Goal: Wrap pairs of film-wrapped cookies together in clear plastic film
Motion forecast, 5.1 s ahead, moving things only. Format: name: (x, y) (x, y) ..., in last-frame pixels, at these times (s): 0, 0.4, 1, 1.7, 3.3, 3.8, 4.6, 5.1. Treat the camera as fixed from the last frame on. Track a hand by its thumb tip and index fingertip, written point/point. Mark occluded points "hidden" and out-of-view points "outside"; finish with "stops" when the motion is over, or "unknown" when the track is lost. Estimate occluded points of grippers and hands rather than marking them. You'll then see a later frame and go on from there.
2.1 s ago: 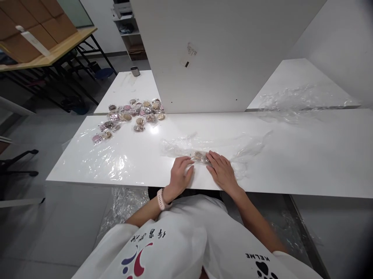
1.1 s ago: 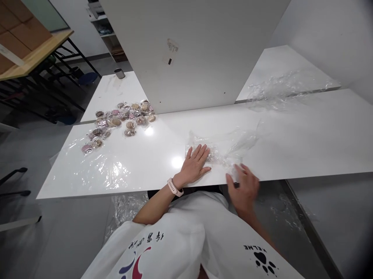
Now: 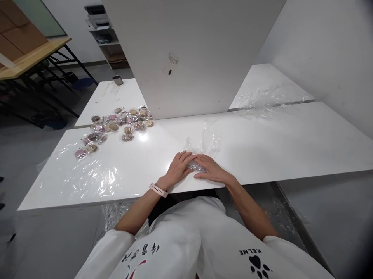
cookie pair bundled in clear film: (197, 165) (201, 165) (195, 161) (192, 154) (267, 91) (238, 104) stops
clear plastic film sheet: hidden hidden hidden hidden hidden (298, 114) (205, 156) (195, 156)
left hand: (194, 169)/(198, 158) (197, 171)/(199, 163) (195, 164)/(197, 163) (188, 147)/(187, 149) (182, 142)/(184, 139) (182, 141)/(185, 139) (188, 163)/(180, 152) (164, 164)/(160, 157)
right hand: (193, 176)/(188, 161) (220, 151)/(224, 152) (200, 162)/(193, 151) (198, 158)/(197, 153) (259, 99)/(263, 92) (273, 116)/(277, 114) (235, 150)/(230, 146) (218, 162)/(217, 156)

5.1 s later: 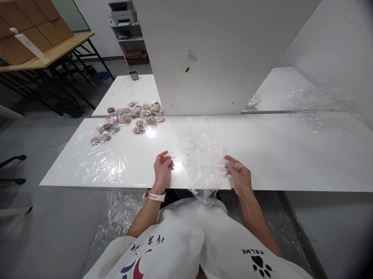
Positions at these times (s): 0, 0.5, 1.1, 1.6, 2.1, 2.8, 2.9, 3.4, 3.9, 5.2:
clear plastic film sheet: (202, 155) (200, 155) (196, 157) (197, 148) (197, 148) (197, 148) (197, 147) (195, 151) (195, 152) (196, 148)
pair of film-wrapped brown cookies: (139, 126) (139, 126) (139, 126) (144, 126) (150, 126) (205, 158) (205, 158) (205, 158) (205, 158) (201, 162)
left hand: (172, 159)/(168, 152) (183, 162)/(180, 167) (196, 165)/(197, 155) (144, 128)/(143, 125) (154, 128)/(155, 126) (187, 177)/(187, 163) (177, 178)/(179, 169) (160, 185)/(161, 177) (158, 176)/(160, 171) (187, 156)/(189, 158)

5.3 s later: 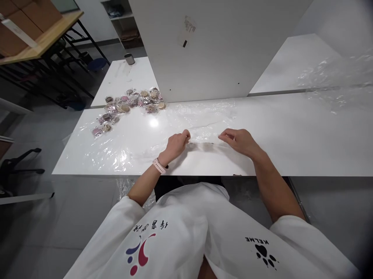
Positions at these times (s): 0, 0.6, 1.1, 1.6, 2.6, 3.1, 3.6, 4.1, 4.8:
clear plastic film sheet: (199, 135) (198, 133) (201, 145) (200, 145) (201, 143) (214, 145) (208, 144) (204, 148) (199, 136)
pair of film-wrapped brown cookies: (202, 144) (200, 138) (201, 151) (200, 148) (198, 144) (205, 148) (207, 149) (204, 153) (199, 138)
left hand: (186, 138)/(189, 140) (195, 147)/(196, 139) (194, 143)/(189, 142) (191, 152)/(196, 146) (172, 138)/(178, 138) (208, 152)/(208, 141) (208, 155)/(208, 144) (200, 156)/(204, 146) (197, 138)/(195, 138)
right hand: (220, 137)/(222, 142) (208, 147)/(204, 136) (213, 144)/(215, 149) (210, 154)/(205, 147) (199, 154)/(192, 146) (211, 158)/(203, 152) (211, 154)/(208, 142) (200, 159)/(197, 142) (205, 137)/(203, 133)

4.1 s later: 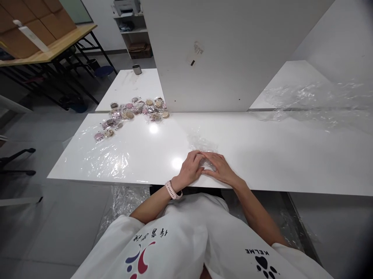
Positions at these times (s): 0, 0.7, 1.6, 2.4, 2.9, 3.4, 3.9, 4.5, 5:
clear plastic film sheet: (206, 158) (201, 147) (201, 145) (234, 123) (257, 108) (257, 108) (257, 108) hidden hidden
pair of film-wrapped brown cookies: (206, 164) (201, 148) (201, 146) hidden hidden hidden hidden hidden hidden
clear plastic film sheet: hidden hidden hidden hidden (313, 116) (279, 142) (234, 178) (205, 164) (199, 150)
left hand: (202, 166)/(206, 157) (200, 148)/(197, 148) (197, 139)/(200, 134) (192, 136)/(192, 132) (192, 135)/(193, 133) (193, 136)/(194, 134) (211, 166)/(206, 147) (166, 148)/(163, 151) (158, 147)/(153, 139)
right hand: (201, 170)/(200, 152) (207, 148)/(205, 143) (199, 151)/(199, 137) (304, 107)/(288, 104) (271, 108)/(288, 98) unknown

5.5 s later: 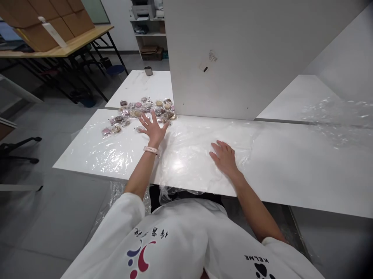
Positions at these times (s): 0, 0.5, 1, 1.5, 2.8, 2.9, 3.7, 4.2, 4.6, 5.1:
clear plastic film sheet: (204, 155) (204, 155) (204, 155) (204, 155) (206, 157) (205, 152) (205, 146) (205, 152) (207, 157) (208, 156)
pair of film-wrapped golden cookies: hidden (162, 124) (160, 122) (160, 120) (197, 164) (197, 164) (197, 158) (198, 165) (198, 163) (194, 162)
left hand: (168, 124)/(156, 114) (166, 126)/(165, 123) (161, 128)/(164, 123) (167, 129)/(166, 117) (160, 175)/(159, 182) (158, 161)/(157, 164) (192, 162)/(195, 153) (192, 165)/(193, 159) (194, 159)/(191, 155) (168, 168)/(168, 166)
right hand: (214, 152)/(212, 145) (212, 152)/(210, 145) (212, 152)/(210, 145) (212, 152)/(210, 145) (224, 185)/(223, 188) (229, 173)/(228, 177) (206, 161)/(201, 154) (207, 165)/(206, 158) (205, 160)/(204, 158) (196, 171)/(190, 161)

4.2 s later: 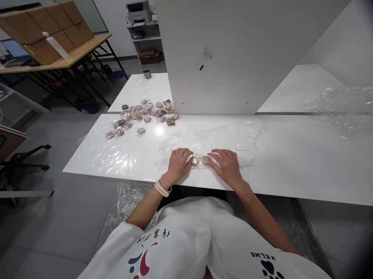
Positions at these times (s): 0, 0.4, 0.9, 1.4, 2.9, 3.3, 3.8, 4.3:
clear plastic film sheet: (207, 148) (209, 153) (210, 153) (211, 152) (203, 146) (204, 152) (203, 155) (206, 147)
pair of film-wrapped golden cookies: (200, 161) (200, 160) (196, 159) (198, 158) (201, 159) (203, 165) (204, 162) (206, 151)
left hand: (194, 161)/(195, 156) (196, 155)/(193, 152) (171, 166)/(171, 163) (164, 159)/(151, 155) (200, 167)/(204, 167) (202, 170)/(204, 157) (202, 168)/(204, 161) (202, 145)/(198, 148)
right hand: (209, 161)/(207, 154) (207, 156)/(206, 154) (199, 167)/(192, 158) (199, 164)/(193, 157) (201, 159)/(196, 159) (204, 165)/(199, 161) (196, 146)/(193, 150) (206, 149)/(209, 142)

